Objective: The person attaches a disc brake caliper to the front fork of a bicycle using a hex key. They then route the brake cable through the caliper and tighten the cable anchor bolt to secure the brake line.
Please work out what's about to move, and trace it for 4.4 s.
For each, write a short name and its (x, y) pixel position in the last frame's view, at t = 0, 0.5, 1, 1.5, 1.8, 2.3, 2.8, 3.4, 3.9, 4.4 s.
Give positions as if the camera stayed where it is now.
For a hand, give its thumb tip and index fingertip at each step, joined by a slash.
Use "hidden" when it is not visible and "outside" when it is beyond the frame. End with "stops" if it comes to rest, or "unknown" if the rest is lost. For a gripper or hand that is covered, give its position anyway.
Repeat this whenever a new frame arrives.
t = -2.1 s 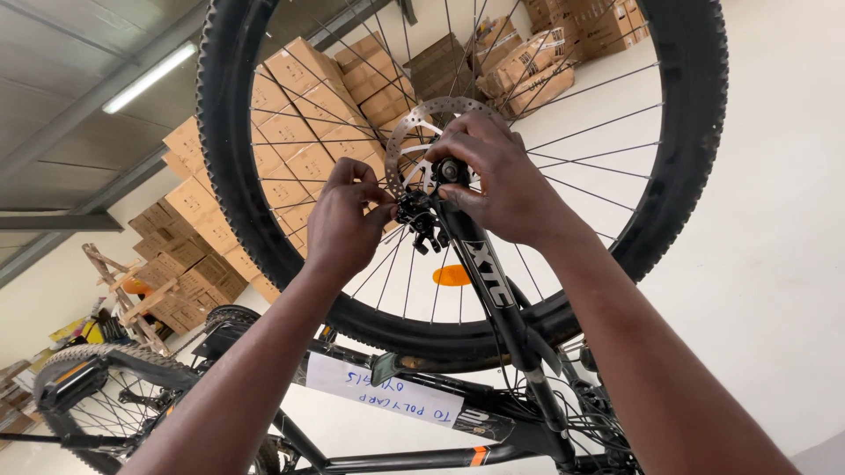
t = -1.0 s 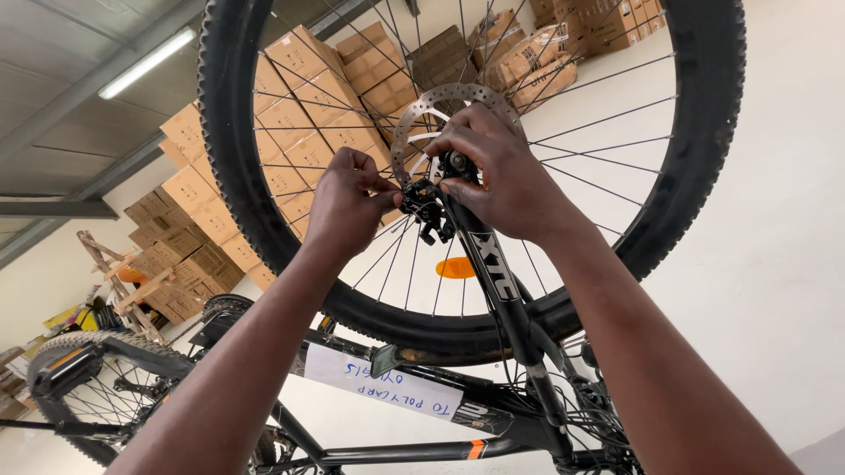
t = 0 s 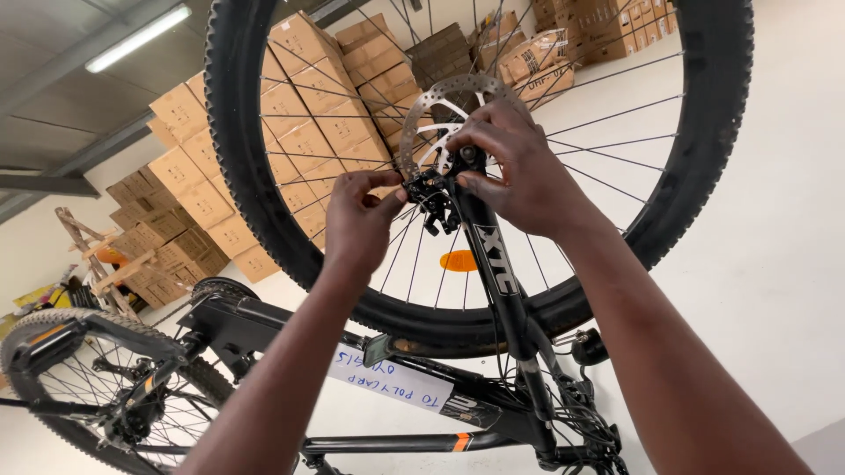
small black bolt: hidden hidden outside outside outside outside outside outside (488, 442) (408, 400)
small dark washers: hidden hidden outside outside outside outside hidden hidden hidden (430, 390)
left hand: (404, 191)/(398, 180) (434, 379)/(443, 374) outside outside outside outside outside unknown
right hand: (459, 180)/(452, 151) (468, 201)/(455, 188) (415, 449)/(395, 460) outside outside outside outside outside (499, 443)/(505, 433) (440, 406)/(444, 394)

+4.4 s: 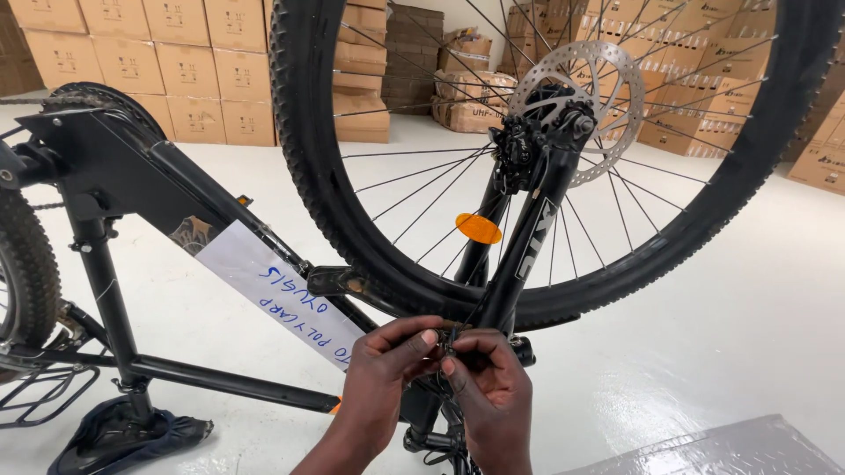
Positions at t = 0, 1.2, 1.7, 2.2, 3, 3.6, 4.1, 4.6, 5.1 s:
small black bolt: (445, 343) (403, 294) (441, 280) (482, 264) (489, 255) (501, 242) (496, 243) (508, 225) (512, 198)
small dark washers: (440, 340) hidden hidden (472, 261) (476, 251) (479, 246) (482, 242) (535, 232) (544, 239)
left hand: (434, 335)/(443, 321) (397, 294)/(395, 290) (426, 287)/(435, 279) (466, 272)/(461, 263) (461, 243)/(462, 239) (479, 259)/(479, 238) (470, 252)/(467, 238) (480, 220)/(484, 210) (481, 201)/(484, 186)
right hand: (447, 360)/(455, 350) (406, 304)/(403, 292) (445, 288)/(441, 284) (487, 266)/(476, 261) (480, 254)/(472, 241) (486, 246)/(480, 238) (482, 245)/(479, 239) (530, 245)/(529, 233) (544, 254)/(539, 242)

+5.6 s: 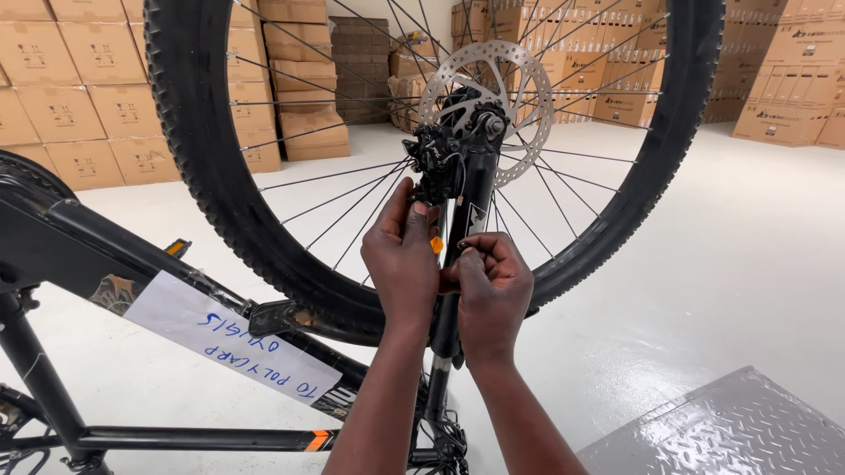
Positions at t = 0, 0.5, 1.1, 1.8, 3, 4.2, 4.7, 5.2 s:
black disc brake caliper: (432, 161) (428, 159) (416, 158) stops
small dark washers: (462, 245) (455, 243) (435, 233) (455, 219) (453, 200) stops
left hand: (416, 208)/(406, 185) (429, 198)/(410, 181) (414, 200)/(407, 189) (405, 195)/(405, 192) (414, 192)/(410, 185) (415, 196)/(413, 187) (423, 198)/(411, 187) (426, 199)/(412, 186)
right hand: (468, 255)/(460, 244) (463, 257)/(452, 242) (440, 245)/(430, 234) (458, 233)/(452, 220) (445, 210)/(450, 204) stops

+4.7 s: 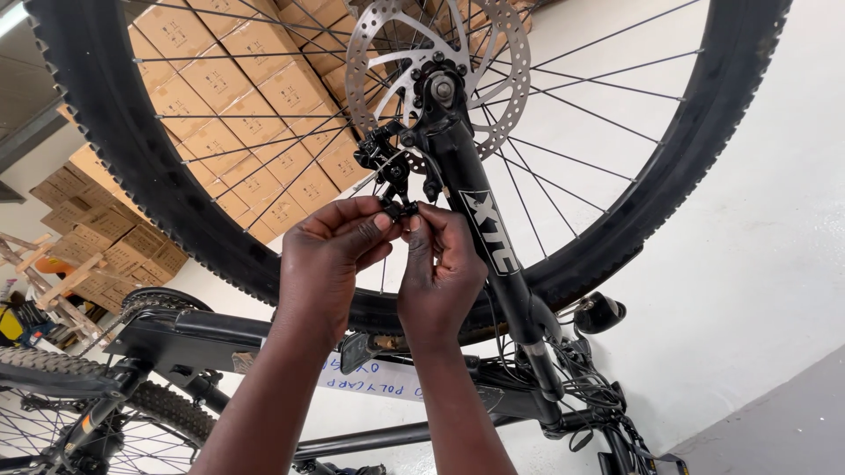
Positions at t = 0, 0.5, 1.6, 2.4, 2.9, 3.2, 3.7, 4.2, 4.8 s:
black disc brake caliper: (385, 164) (386, 163) (396, 166) (356, 179) (376, 175) (379, 171) (373, 171) (372, 170) (384, 164)
small black bolt: (392, 210) (393, 208) (401, 202) (384, 207) (378, 213) (381, 214) (374, 211) (373, 210) (384, 207)
left hand: (392, 217)/(383, 206) (396, 217)/(385, 203) (410, 217)/(386, 197) (382, 220)/(364, 206) (377, 226)/(365, 214) (378, 224)/(371, 215) (372, 220)/(366, 212) (374, 216)/(363, 209) (390, 219)/(373, 218)
right hand: (423, 218)/(421, 207) (418, 222)/(418, 209) (433, 240)/(417, 223) (368, 209)/(340, 197) (380, 192)/(363, 133) (376, 174)/(372, 118) (367, 160)/(383, 102) (362, 156)/(380, 100) (388, 148)/(386, 99)

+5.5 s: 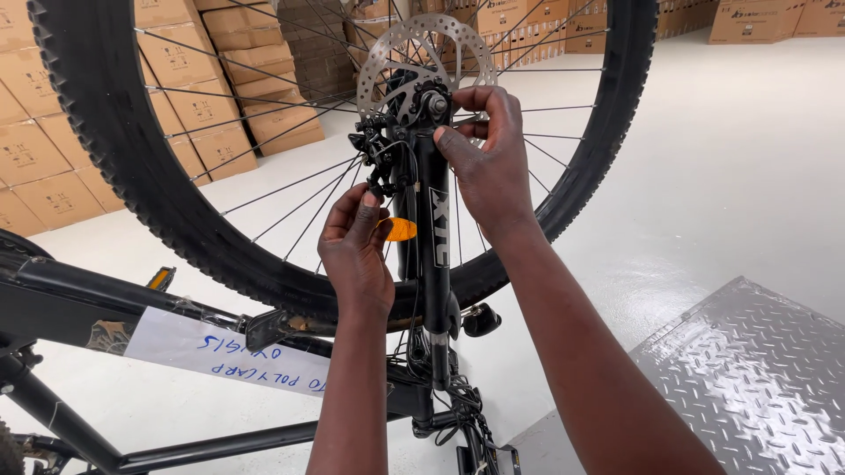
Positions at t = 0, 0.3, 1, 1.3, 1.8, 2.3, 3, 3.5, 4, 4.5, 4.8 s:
small black bolt: (374, 190) (375, 189) (378, 190) (379, 189) (377, 190) (380, 190) (385, 190) stops
left hand: (373, 196)/(365, 188) (376, 202)/(363, 185) (379, 202)/(364, 184) (381, 200)/(364, 181) (381, 204)/(364, 189) (386, 201)/(370, 189) (376, 201)/(368, 195) (390, 202)/(382, 198) (386, 200)/(370, 189) (394, 196)/(383, 190) (388, 198)/(380, 188)
right hand: (441, 135)/(453, 102) (446, 130)/(457, 98) (452, 132)/(462, 107) (452, 133)/(462, 108) (453, 137)/(464, 112) (441, 187)/(462, 160) (424, 202)/(422, 187) (427, 198)/(430, 183) stops

